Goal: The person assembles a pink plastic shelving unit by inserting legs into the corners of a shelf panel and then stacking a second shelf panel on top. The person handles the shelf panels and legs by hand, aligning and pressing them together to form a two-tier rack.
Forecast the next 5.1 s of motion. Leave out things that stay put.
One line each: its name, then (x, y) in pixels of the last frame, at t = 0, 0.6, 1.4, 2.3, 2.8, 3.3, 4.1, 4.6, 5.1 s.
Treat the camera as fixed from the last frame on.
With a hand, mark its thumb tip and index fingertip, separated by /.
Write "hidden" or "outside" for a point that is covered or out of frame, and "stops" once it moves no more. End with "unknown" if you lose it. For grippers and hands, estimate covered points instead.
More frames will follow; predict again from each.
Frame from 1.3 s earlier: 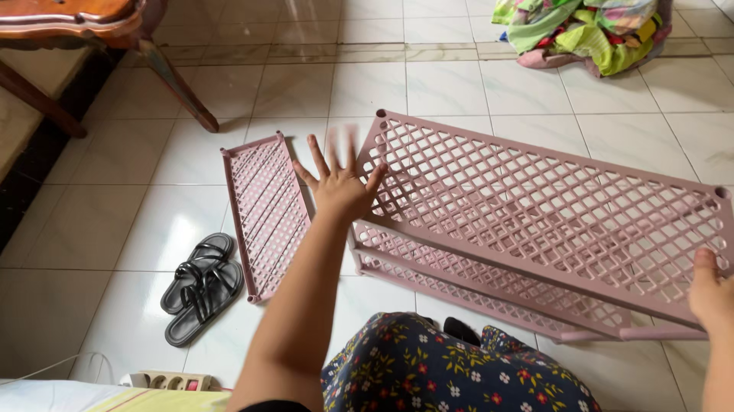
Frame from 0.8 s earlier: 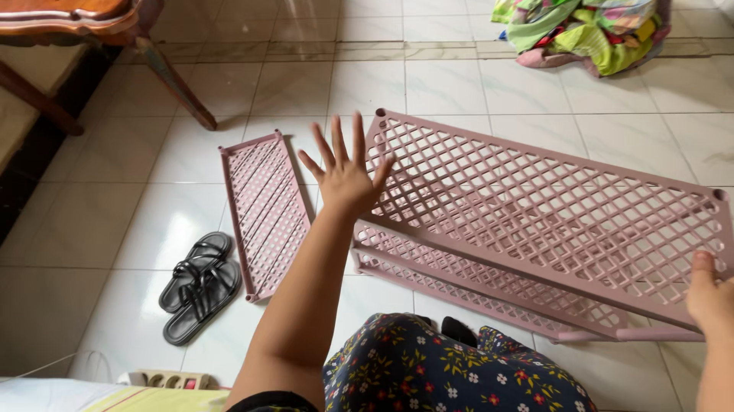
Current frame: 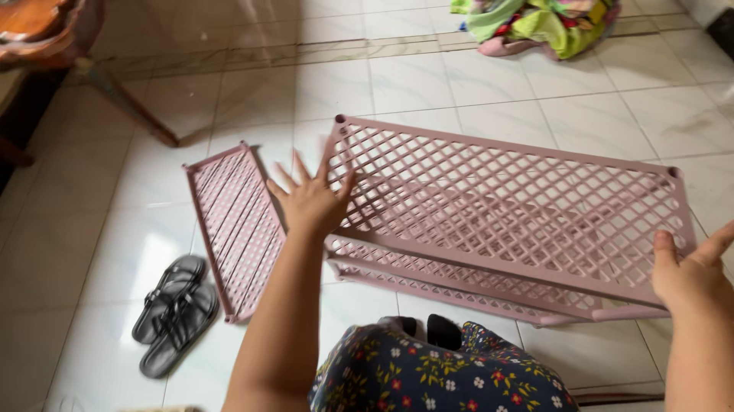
pink plastic lattice shelf rack: (505, 212) (478, 205) (463, 209) (462, 211) (483, 206) (501, 236) (494, 241) stops
left hand: (356, 169)/(327, 136) (351, 172)/(310, 137) (342, 179)/(304, 142) (343, 176)/(303, 139) (360, 173)/(318, 138) (381, 121)/(335, 83) (383, 28)/outside (377, 35)/outside (391, 45)/(353, 9)
right hand: (658, 240)/outside outside (642, 106)/(690, 92) (639, 114)/(699, 77) (636, 126)/(677, 107) (654, 136)/(653, 161) (654, 148)/(662, 146) (649, 150)/(661, 143) (651, 154)/(664, 145)

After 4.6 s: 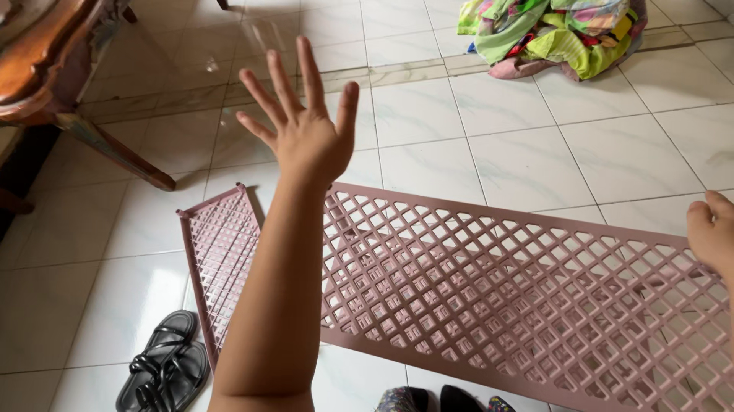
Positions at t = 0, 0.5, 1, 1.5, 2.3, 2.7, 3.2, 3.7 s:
pink plastic lattice shelf rack: (505, 295) (507, 299) (505, 294) (489, 283) (495, 285) (482, 276) (446, 259) (527, 297)
left hand: (352, 100)/(304, 61) (370, 108)/(326, 69) (354, 101)/(304, 69) (468, 247)/(425, 222) (495, 306)/(477, 256) (312, 266)/(291, 242) (414, 290)/(404, 248) (603, 398)/(637, 335)
right hand: (697, 201)/(713, 191) (700, 206)/(716, 193) (700, 203)/(722, 187) (655, 200)/(669, 211) (524, 284)/(540, 248) outside outside outside

